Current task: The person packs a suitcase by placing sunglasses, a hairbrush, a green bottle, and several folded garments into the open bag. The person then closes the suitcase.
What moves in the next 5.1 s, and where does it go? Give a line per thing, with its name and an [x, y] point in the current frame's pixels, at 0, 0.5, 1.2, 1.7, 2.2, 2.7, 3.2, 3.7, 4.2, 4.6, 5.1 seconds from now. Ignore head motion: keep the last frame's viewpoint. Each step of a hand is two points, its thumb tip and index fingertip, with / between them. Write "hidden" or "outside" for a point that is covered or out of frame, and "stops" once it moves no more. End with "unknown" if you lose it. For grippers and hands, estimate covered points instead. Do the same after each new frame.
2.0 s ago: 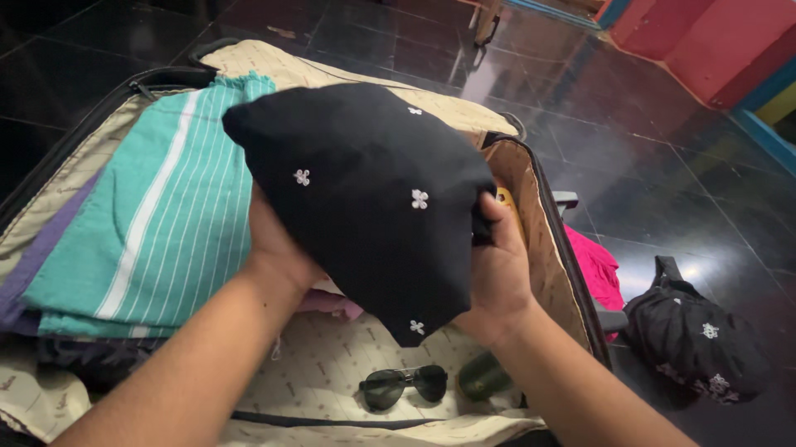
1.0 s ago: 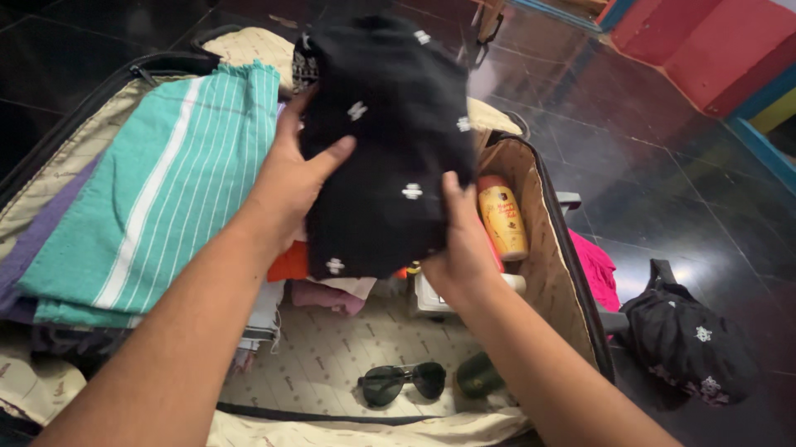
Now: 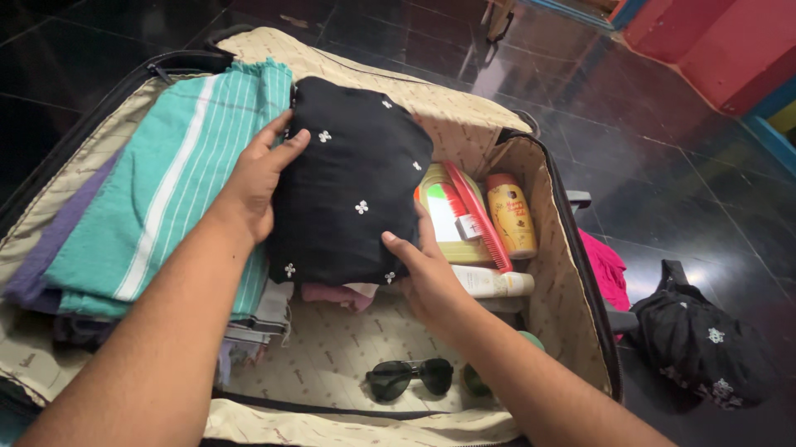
teal plaid garment: hidden hidden hidden hidden hidden hidden hidden hidden outside [283, 166] [227, 169]
left hand: [302, 139]/[298, 118] [323, 163]/[313, 108] [347, 175]/[338, 139] [350, 180]/[333, 145] [350, 186]/[335, 145] [159, 173]/[164, 145] [84, 205]/[75, 178] outside outside [187, 149]/[210, 149] [118, 169]/[125, 133]
right hand: [387, 235]/[408, 197] [377, 245]/[413, 199] [348, 292]/[335, 219] [344, 290]/[335, 220] [349, 293]/[339, 223] [354, 294]/[342, 225] [356, 295]/[347, 226] [359, 299]/[348, 230] [355, 291]/[345, 230] [356, 288]/[356, 236] [355, 292]/[344, 233]

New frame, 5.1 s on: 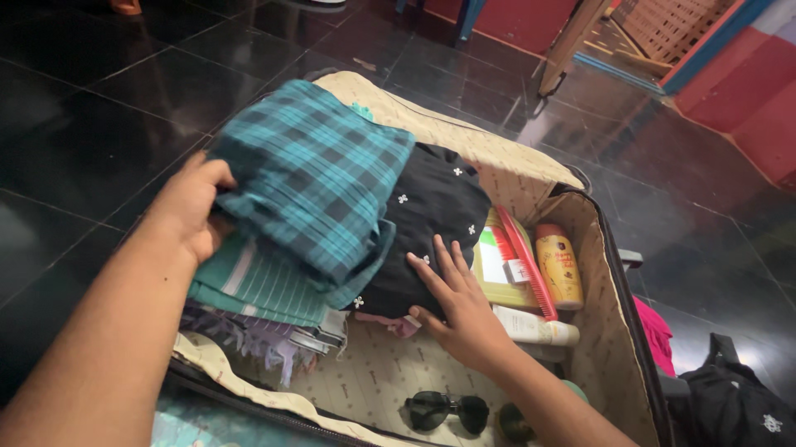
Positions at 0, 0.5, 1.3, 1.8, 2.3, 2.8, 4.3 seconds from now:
teal plaid garment: [317, 186] [309, 184] [296, 189] [285, 199] [286, 198] [285, 199] [272, 177]
left hand: [235, 176]/[244, 146] [248, 153]/[213, 112] [359, 155]/[361, 124] [362, 139]/[338, 127] [350, 148]/[347, 123] [349, 124]/[341, 109] [429, 254]/[450, 222]
right hand: [412, 313]/[409, 256] [413, 314]/[410, 255] [410, 314]/[408, 253] [407, 314]/[405, 250] [408, 314]/[404, 247] [405, 315]/[405, 247] [688, 248]/[682, 233]

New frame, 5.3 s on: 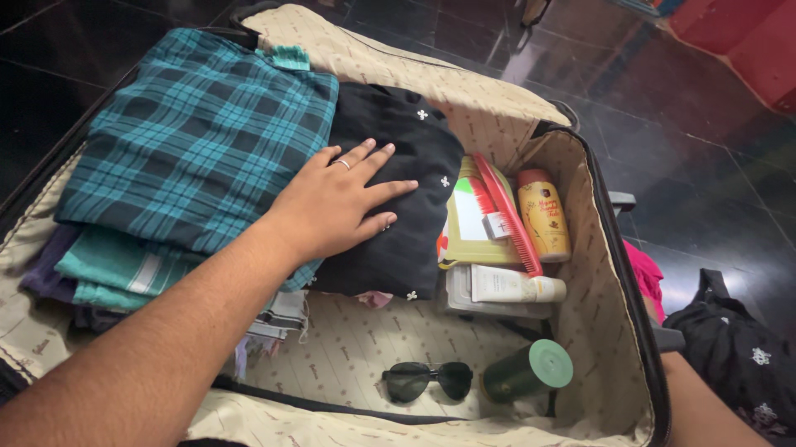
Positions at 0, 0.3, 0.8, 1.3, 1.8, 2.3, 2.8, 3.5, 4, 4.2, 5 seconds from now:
bright pink garment: [644, 276] [650, 244] [748, 171] [514, 119] [418, 177] [474, 160] [383, 151] [398, 127] [402, 148] [400, 163] [407, 164]
left hand: [391, 219]/[414, 181] [391, 220]/[413, 183] [388, 213]/[405, 178] [406, 184]/[423, 185] [296, 83]/[373, 96] [361, 137]/[377, 121] [338, 101]/[373, 119] [362, 108]/[322, 51] [368, 121]/[350, 75] [368, 131]/[351, 82] [353, 139]/[345, 98]
right hand: [609, 301]/[618, 293] [657, 262]/[665, 255] outside/[776, 145] [734, 69]/[617, 39] [523, 153]/[482, 148] [554, 137]/[541, 144] [415, 240]/[394, 168] [463, 174]/[463, 135] [443, 193]/[434, 159] [443, 186]/[427, 156] [493, 199]/[486, 194]

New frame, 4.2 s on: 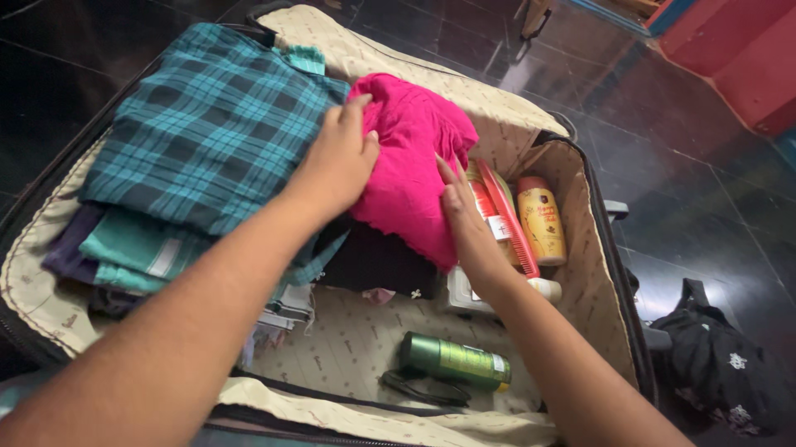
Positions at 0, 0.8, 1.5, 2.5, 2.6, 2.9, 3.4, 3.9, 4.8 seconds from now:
green bottle with yellow band: [456, 361] [456, 361] [445, 370] [529, 360] [529, 360] [517, 364] [524, 374] [521, 383] [503, 379]
left hand: [382, 132]/[368, 85] [368, 138]/[362, 100] [385, 147]/[399, 121] [376, 154]/[402, 130] stops
right hand: [451, 187]/[436, 159] [495, 203]/[488, 198] [451, 399]/[413, 366] [575, 366]/[569, 318] [574, 366]/[565, 314] [544, 375]/[523, 329] [518, 389]/[495, 370] [517, 392]/[497, 369] [524, 382]/[495, 337]

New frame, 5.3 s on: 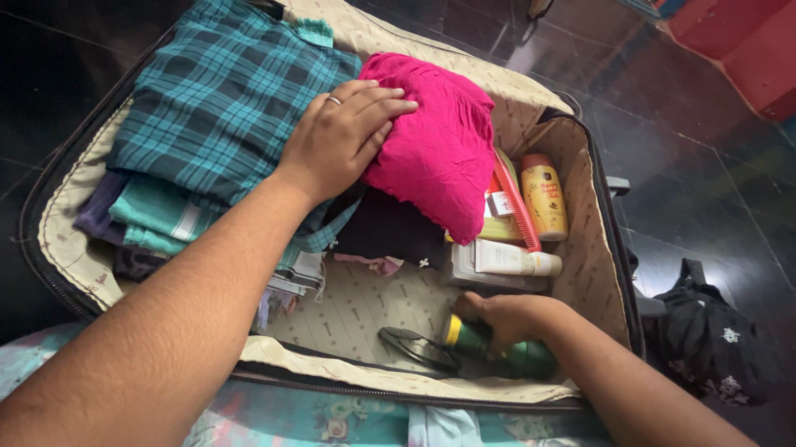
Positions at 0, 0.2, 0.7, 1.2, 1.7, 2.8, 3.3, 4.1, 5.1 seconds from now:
green bottle with yellow band: [500, 346] [496, 333] [493, 361] [493, 361] [493, 361] [493, 361] [484, 355] stops
dark sunglasses: [419, 350] [419, 350] [414, 357] [422, 360] [430, 330] [477, 320] [477, 320] [488, 298] [481, 305]
right hand: [499, 361]/[471, 295] [496, 353]/[466, 296] [449, 379]/[404, 343] [436, 365]/[405, 333] [455, 341]/[448, 311] [526, 299]/[510, 295] [486, 380]/[472, 376] [504, 282]/[508, 290] [493, 329]/[482, 316]

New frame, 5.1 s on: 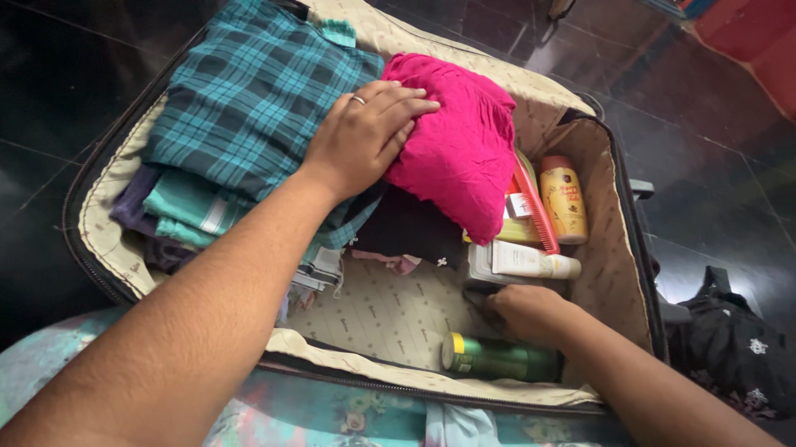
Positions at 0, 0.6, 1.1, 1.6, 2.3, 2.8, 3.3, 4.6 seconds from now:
dark sunglasses: [495, 305] [500, 322] [491, 329] [492, 330] [490, 330] [491, 319] [497, 331] [497, 331]
right hand: [506, 330]/[495, 317] [508, 321]/[493, 312] [491, 334]/[495, 304] [486, 333]/[484, 327] [498, 357]/[479, 323] [502, 336]/[482, 300] [507, 321]/[479, 314] [497, 316]/[491, 309]

